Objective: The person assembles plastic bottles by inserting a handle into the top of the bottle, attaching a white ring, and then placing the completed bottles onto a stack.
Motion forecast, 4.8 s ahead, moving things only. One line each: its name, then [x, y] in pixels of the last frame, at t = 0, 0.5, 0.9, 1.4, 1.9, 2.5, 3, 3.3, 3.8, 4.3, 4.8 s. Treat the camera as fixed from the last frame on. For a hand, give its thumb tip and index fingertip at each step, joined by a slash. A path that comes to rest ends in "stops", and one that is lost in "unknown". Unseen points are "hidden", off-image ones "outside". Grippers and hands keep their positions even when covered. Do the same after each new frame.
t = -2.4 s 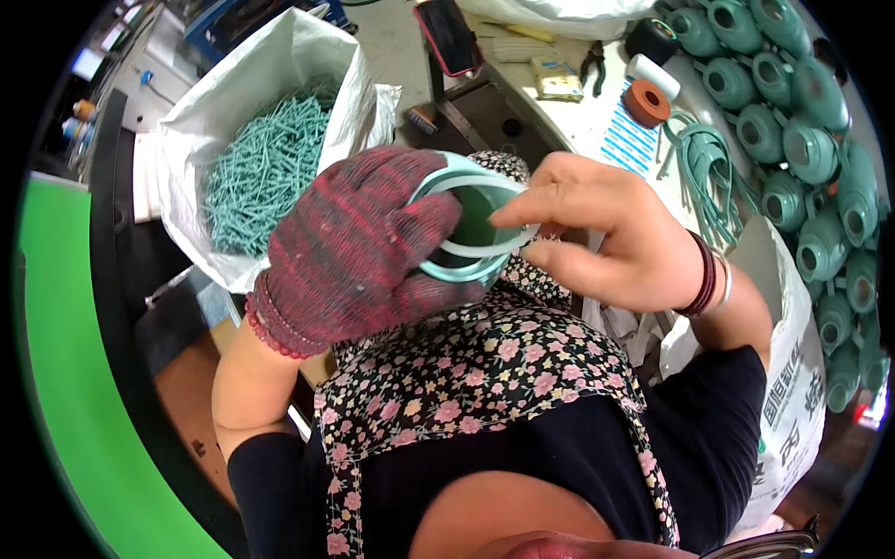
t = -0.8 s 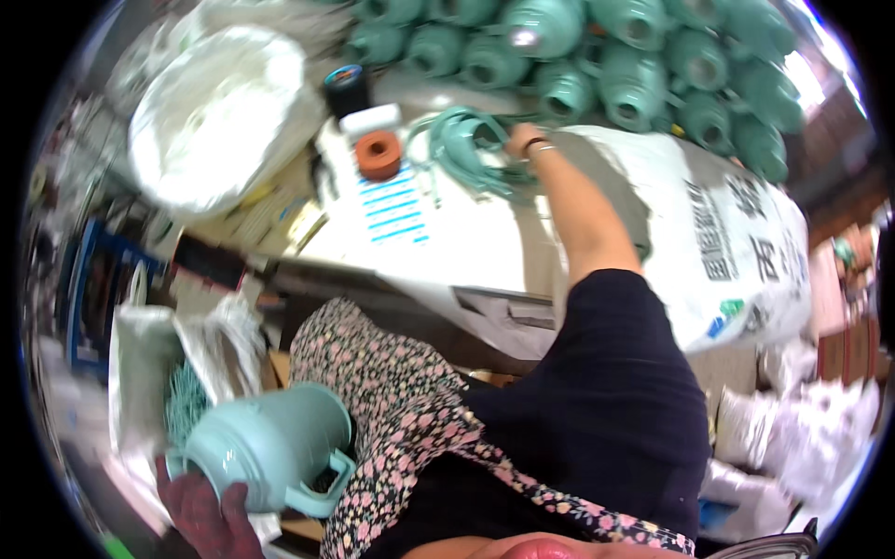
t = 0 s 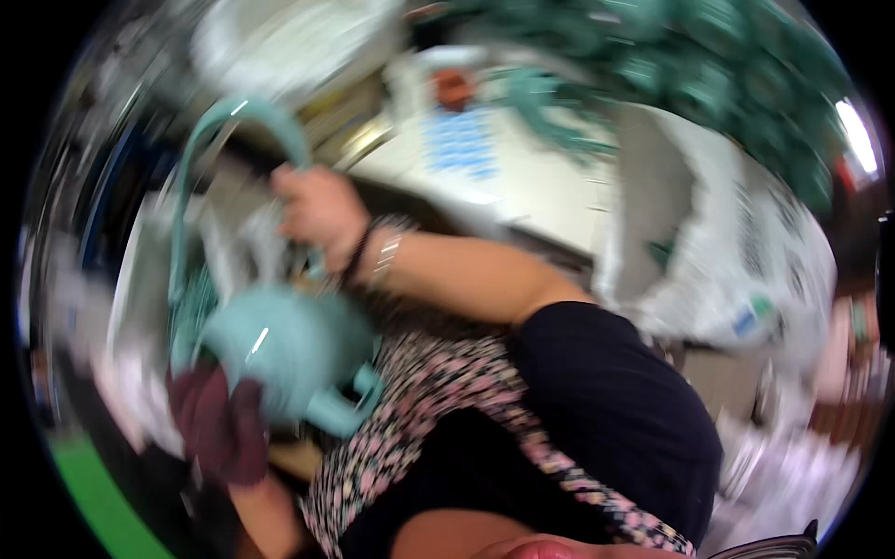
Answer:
mint green thermos shell: [280, 356] [262, 344] [314, 306] [298, 324] [328, 226] outside outside outside outside stops
mint green arched carry handle: [235, 109] [197, 189] [190, 176] [193, 186] [246, 234] hidden hidden hidden hidden hidden hidden
smartphone in red case: [275, 133] [275, 133] [275, 133] [275, 133] [275, 133] [275, 133] [275, 133] [275, 133] [275, 133] [285, 104] [287, 105]
left hand: [245, 388]/[227, 368] [296, 367]/[262, 361] [217, 290]/[212, 257] [225, 253]/[240, 247] [226, 320]/[248, 290] [182, 307]/[198, 280] [195, 299]/[209, 274] [191, 308]/[204, 276] [299, 297]/[287, 295] [283, 302]/[271, 301] [283, 302]/[272, 301]
right hand: [280, 176]/[284, 185] [263, 223]/[265, 230] [297, 190]/[285, 186] [333, 331]/[293, 198] [400, 163]/[371, 43] outside outside outside [403, 86]/[404, 79] [280, 134]/[311, 100] [287, 135]/[312, 97]

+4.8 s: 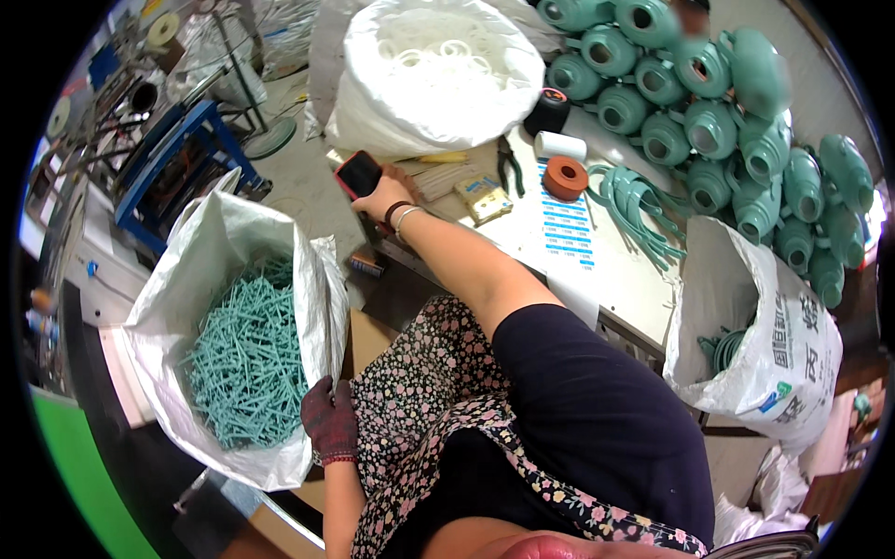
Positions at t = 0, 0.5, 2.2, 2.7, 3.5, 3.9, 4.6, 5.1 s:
smartphone in red case: [362, 176] [356, 177] [382, 188] stops
left hand: [342, 387]/[327, 383] [348, 379]/[334, 376] [290, 392]/[285, 384] [295, 422]/[283, 410] [356, 377]/[350, 369] [354, 384]/[351, 379] [399, 521]/[397, 519] [377, 512]/[377, 507]
right hand: [356, 209]/[383, 171] [349, 209]/[378, 172] [436, 317]/[442, 288] [430, 317]/[445, 292] [431, 309]/[441, 291] [437, 304]/[450, 295] [456, 287]/[463, 282] [443, 298]/[451, 286]

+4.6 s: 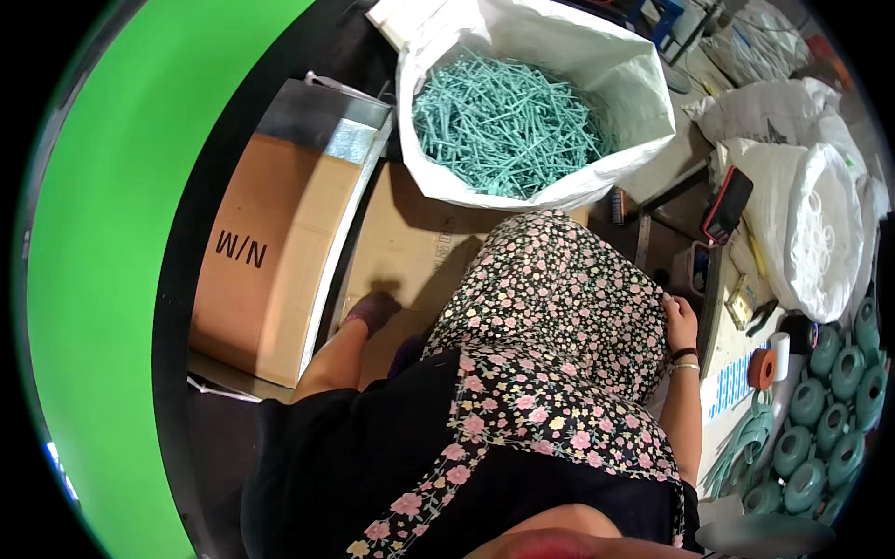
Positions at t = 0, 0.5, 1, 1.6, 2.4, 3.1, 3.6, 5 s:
mint green thermos shell: hidden hidden [241, 151] [241, 151] [319, 136] [304, 199] [434, 131] [628, 243]
blue and white barcode sticker: hidden hidden hidden hidden hidden hidden [717, 402] [672, 276]
left hand: [392, 312]/[391, 310] [398, 288]/[402, 287] [326, 241]/[310, 240] [355, 202]/[353, 193] [372, 146]/[366, 137] [352, 189]/[349, 173] [480, 172]/[486, 152] [583, 345]/[602, 295]
right hand: [665, 296]/[664, 301] [657, 287]/[663, 291] [683, 297]/[678, 295] [695, 309]/[691, 309] [708, 347]/[703, 349] [682, 336]/[689, 331] [712, 404]/[717, 404] [670, 277]/[693, 282]

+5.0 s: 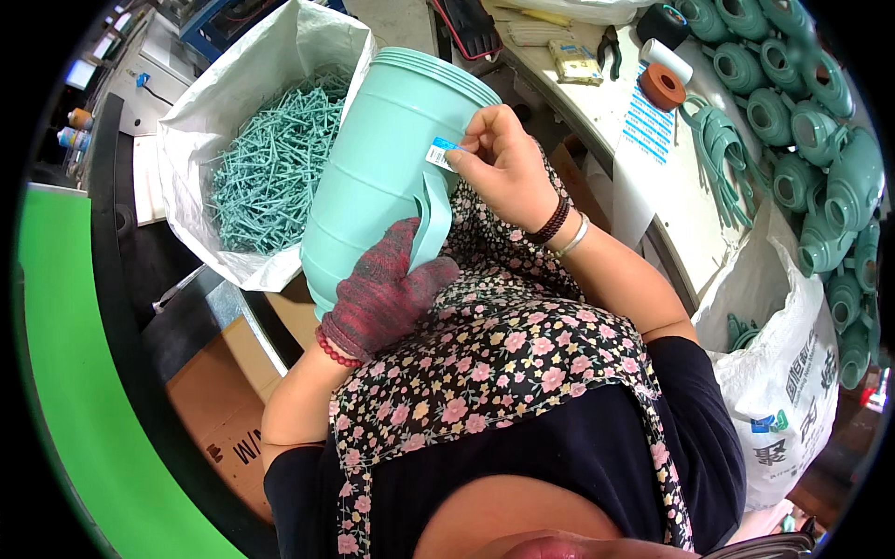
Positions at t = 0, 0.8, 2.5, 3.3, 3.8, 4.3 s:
mint green thermos shell: [385, 182] [301, 184] [408, 222] [517, 269] [538, 287] [537, 290]
left hand: [446, 273]/[418, 228] [160, 266]/[166, 235] [347, 279]/[329, 248] [483, 301]/[529, 205] [520, 311]/[566, 262] [512, 334]/[552, 285]
right hand: [443, 157]/[468, 134] [455, 185]/[421, 154] [503, 62]/[501, 60] [622, 247]/[584, 210] [562, 290]/[563, 265] [555, 284]/[545, 262]

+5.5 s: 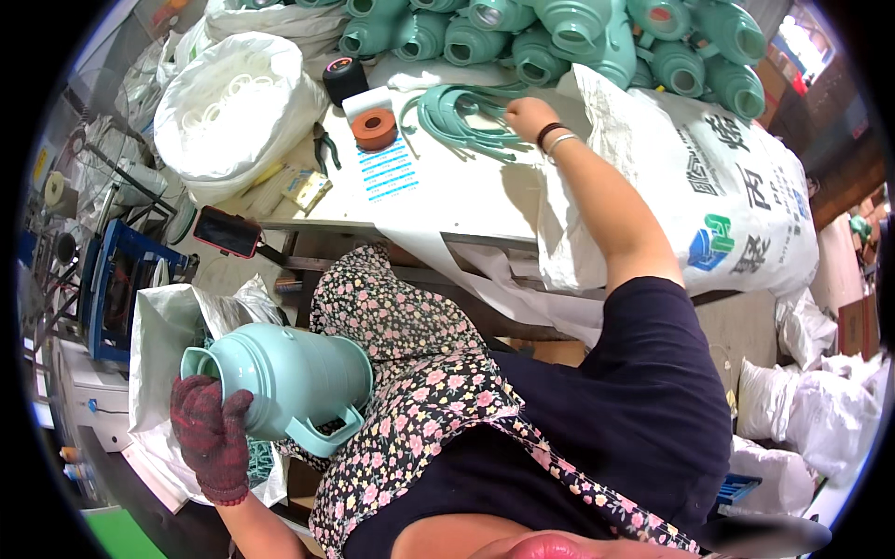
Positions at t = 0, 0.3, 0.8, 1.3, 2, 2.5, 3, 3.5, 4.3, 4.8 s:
mint green thermos shell: [284, 380] [288, 368] [282, 366] [282, 366] [289, 361] [297, 347] [268, 361] [274, 76] outside hidden
mint green arched carry handle: hidden hidden [346, 53] [71, 236] [199, 230] [183, 251] [158, 265] [314, 131] hidden hidden
mint green arched carry handle: hidden hidden [367, 42] [386, 136] stops
left hand: [236, 401]/[220, 396] [259, 385]/[241, 369] [181, 332]/[172, 301] [87, 241]/[96, 223] [198, 323]/[209, 309] [211, 332]/[216, 315] [213, 333]/[196, 315] [230, 426]/[215, 421] [225, 402]/[217, 393] [297, 275]/[296, 250]
right hand: [505, 115]/[506, 116] [411, 125]/[419, 129] [374, 111]/[372, 108] [155, 302]/[156, 280] [272, 273]/[274, 268] [287, 250]/[266, 266] [290, 283]/[253, 208] outside/[402, 1] [337, 68]/[353, 59] [546, 208]/[573, 190]

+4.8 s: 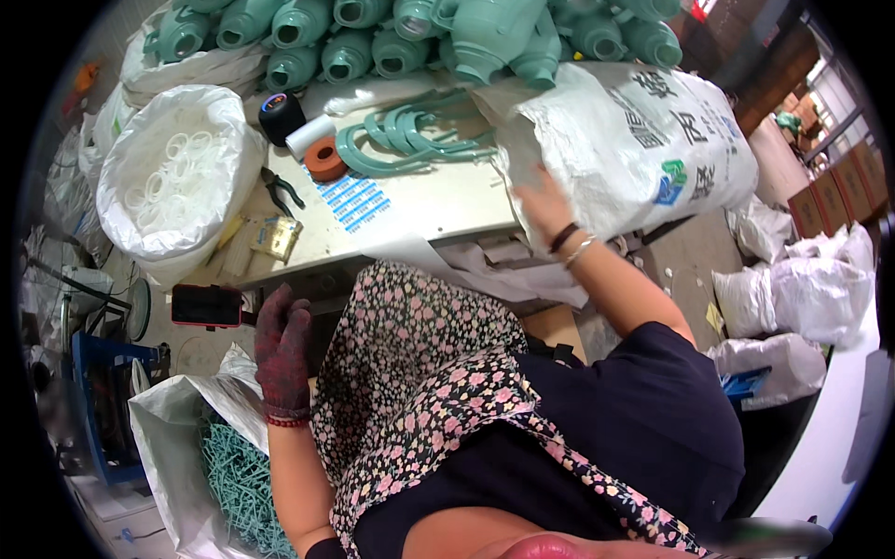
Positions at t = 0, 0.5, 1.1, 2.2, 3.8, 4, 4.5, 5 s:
blue and white barcode sticker: hidden hidden [529, 141] [537, 145] [378, 118] outside hidden hidden
mint green arched carry handle: hidden hidden hidden [399, 168] [233, 105] hidden hidden hidden
mint green thermos shell: [491, 34] [491, 34] [489, 131] [471, 125] [302, 91] outside outside outside
white woven sack with printed characters: [629, 147] [647, 159] [610, 141] stops
left hand: [298, 314]/[286, 290] [324, 289]/[315, 267] [380, 266]/[367, 249] [400, 139]/[388, 137] [297, 246]/[307, 228] [268, 346]/[267, 323] [287, 454]/[274, 445] [268, 351]/[274, 330]
right hand: [511, 188]/[528, 166] [589, 181]/[588, 169] [556, 148]/[561, 140] [583, 160]/[574, 147] [355, 183]/[351, 162] [319, 35]/[313, 35] [302, 14]/[322, 1] [368, 216]/[367, 200]

